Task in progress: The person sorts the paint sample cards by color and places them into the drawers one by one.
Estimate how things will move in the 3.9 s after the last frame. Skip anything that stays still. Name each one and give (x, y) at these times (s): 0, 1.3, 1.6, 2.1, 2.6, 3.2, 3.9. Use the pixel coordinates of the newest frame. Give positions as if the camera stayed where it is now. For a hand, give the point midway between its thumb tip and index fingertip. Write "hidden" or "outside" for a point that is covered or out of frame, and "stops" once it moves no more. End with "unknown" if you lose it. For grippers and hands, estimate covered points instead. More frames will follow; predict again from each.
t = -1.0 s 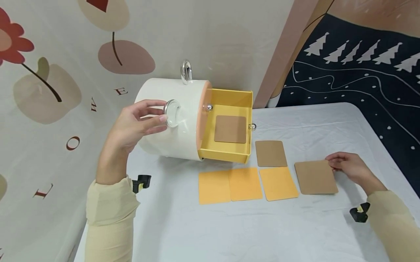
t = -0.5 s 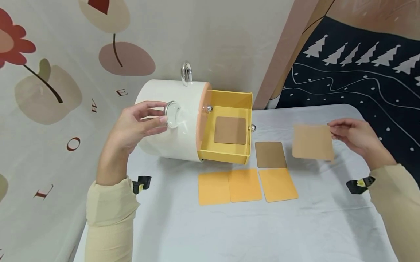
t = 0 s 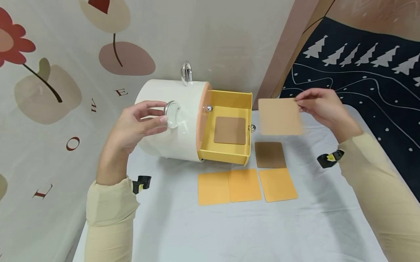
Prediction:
brown paint sample card: (280, 116) (229, 132) stops
right hand: (291, 100) (243, 106) (251, 106) (268, 120) (273, 141) (273, 147) (278, 146)

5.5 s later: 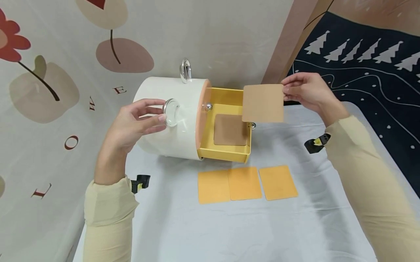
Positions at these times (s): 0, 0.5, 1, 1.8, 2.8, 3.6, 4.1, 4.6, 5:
brown paint sample card: (263, 103) (234, 115) (222, 131) (222, 131) (222, 131) hidden hidden hidden hidden
yellow drawer: (226, 125) (226, 125) (226, 125) (226, 125) (217, 125) (208, 127) stops
right hand: (276, 86) (245, 97) (246, 103) (248, 124) (233, 124) (208, 123) (208, 133) (206, 133) (211, 134)

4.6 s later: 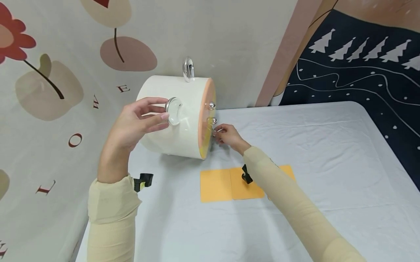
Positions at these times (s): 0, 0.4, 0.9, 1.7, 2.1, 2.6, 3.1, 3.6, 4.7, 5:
green drawer: hidden (214, 132) (227, 132) (230, 133) stops
orange paint sample card: (287, 174) (287, 174) (287, 174) (287, 174) (287, 174) (287, 174) (281, 183) (285, 162) (229, 131) (225, 138)
right hand: (208, 132) (214, 133) (241, 136) (260, 136) (278, 152) (282, 172) (288, 169) (296, 146) (240, 117) (243, 119)

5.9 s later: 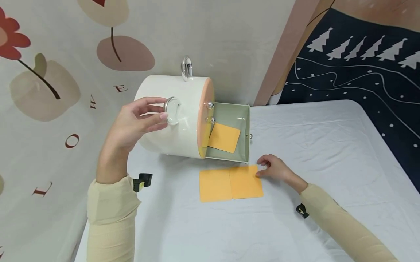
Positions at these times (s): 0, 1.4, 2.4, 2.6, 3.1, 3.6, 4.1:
orange paint sample card: (246, 182) (273, 166) (226, 133) (225, 134) (227, 138) stops
right hand: (251, 170) (277, 144) (237, 120) (235, 121) (247, 123) (250, 159) (221, 178)

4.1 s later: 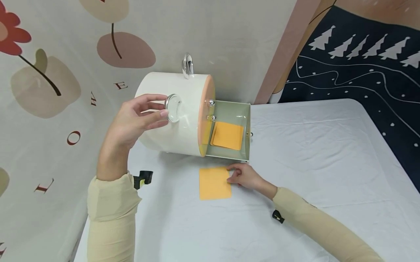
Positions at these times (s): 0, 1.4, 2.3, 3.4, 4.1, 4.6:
green drawer: (230, 131) (230, 131) (230, 131) (230, 131) (229, 131) (218, 129)
orange paint sample card: (215, 183) (213, 198) (233, 133) (226, 135) stops
right hand: (222, 176) (219, 178) (243, 119) (251, 130) (247, 134) (227, 133)

